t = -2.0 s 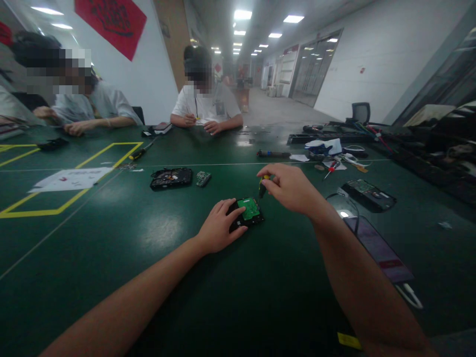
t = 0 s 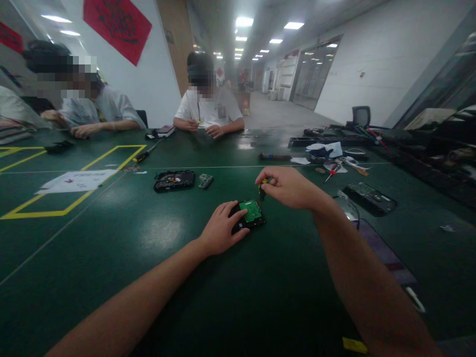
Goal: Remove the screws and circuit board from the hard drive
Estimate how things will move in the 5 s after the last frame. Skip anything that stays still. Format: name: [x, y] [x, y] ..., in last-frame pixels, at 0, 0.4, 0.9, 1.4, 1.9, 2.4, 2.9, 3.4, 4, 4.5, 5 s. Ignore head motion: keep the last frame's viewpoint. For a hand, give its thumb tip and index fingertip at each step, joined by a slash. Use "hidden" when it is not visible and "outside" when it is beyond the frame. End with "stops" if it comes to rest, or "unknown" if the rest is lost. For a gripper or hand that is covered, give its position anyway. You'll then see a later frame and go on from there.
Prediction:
yellow and black screwdriver: [263, 191] [259, 190] [264, 187] [254, 186] [253, 185] [251, 185] [250, 185] [248, 185] [248, 186] [245, 186] [236, 184]
black hard drive with green circuit board: [248, 216] [248, 217] [246, 216] [244, 225] [252, 232] [252, 231] [253, 231] [253, 231] [252, 230] [250, 228] [243, 225]
left hand: [246, 229]/[247, 210] [246, 229]/[246, 207] [240, 231]/[240, 205] [245, 243]/[235, 216] [238, 260]/[252, 250] [252, 259]/[252, 251] [246, 192]/[249, 164] [248, 186]/[251, 175] [248, 187]/[251, 176] [245, 185]/[249, 176] [239, 183]/[244, 174]
right hand: [265, 186]/[258, 186] [263, 184]/[256, 182] [263, 184]/[259, 179] [254, 184]/[249, 179] [254, 184]/[247, 175] [251, 181]/[247, 175] [252, 181]/[252, 174] [259, 186]/[261, 176] [234, 253]/[245, 217] [241, 247]/[244, 219] [245, 248]/[238, 220]

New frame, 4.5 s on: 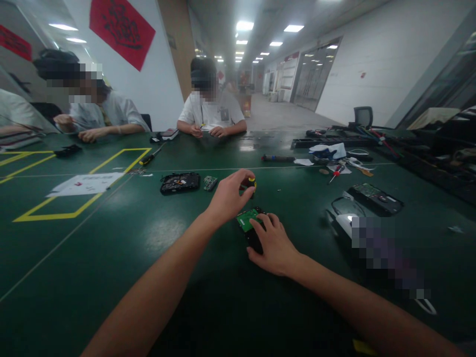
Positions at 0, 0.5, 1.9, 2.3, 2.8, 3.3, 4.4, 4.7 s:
yellow and black screwdriver: [252, 188] [243, 187] stops
left hand: [252, 187]/[255, 178] [246, 185]/[250, 176] [249, 183]/[253, 176] [245, 178]/[246, 179] [249, 180]/[242, 179] [243, 175]/[247, 173] [240, 177]/[248, 174] [243, 178]/[250, 176]

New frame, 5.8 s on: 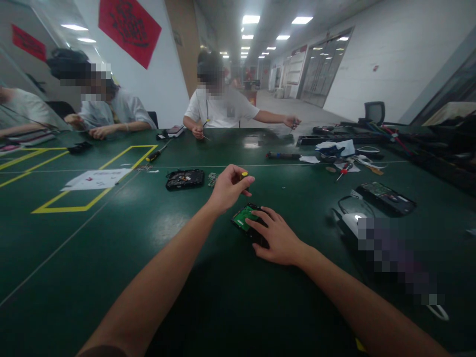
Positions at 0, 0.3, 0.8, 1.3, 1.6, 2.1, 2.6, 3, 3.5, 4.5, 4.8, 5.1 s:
left hand: [255, 178]/[246, 174] [253, 177]/[250, 171] [249, 175]/[245, 177] [250, 177]/[255, 170] [253, 181]/[245, 175] [246, 172]/[253, 175] [254, 178]/[250, 176] [251, 176]/[253, 174] [252, 177]/[251, 175] [254, 181]/[248, 177] [248, 173]/[254, 172] [253, 179]/[245, 177]

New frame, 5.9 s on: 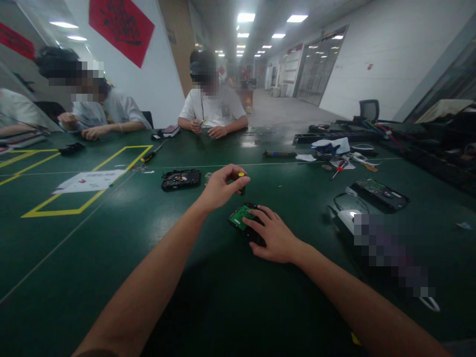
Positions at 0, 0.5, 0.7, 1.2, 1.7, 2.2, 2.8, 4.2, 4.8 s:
left hand: [248, 180]/[246, 176] [247, 177]/[248, 171] [250, 181]/[241, 176] [249, 180]/[248, 173] [247, 179]/[250, 171] [245, 179]/[248, 166] [247, 181]/[248, 173] stops

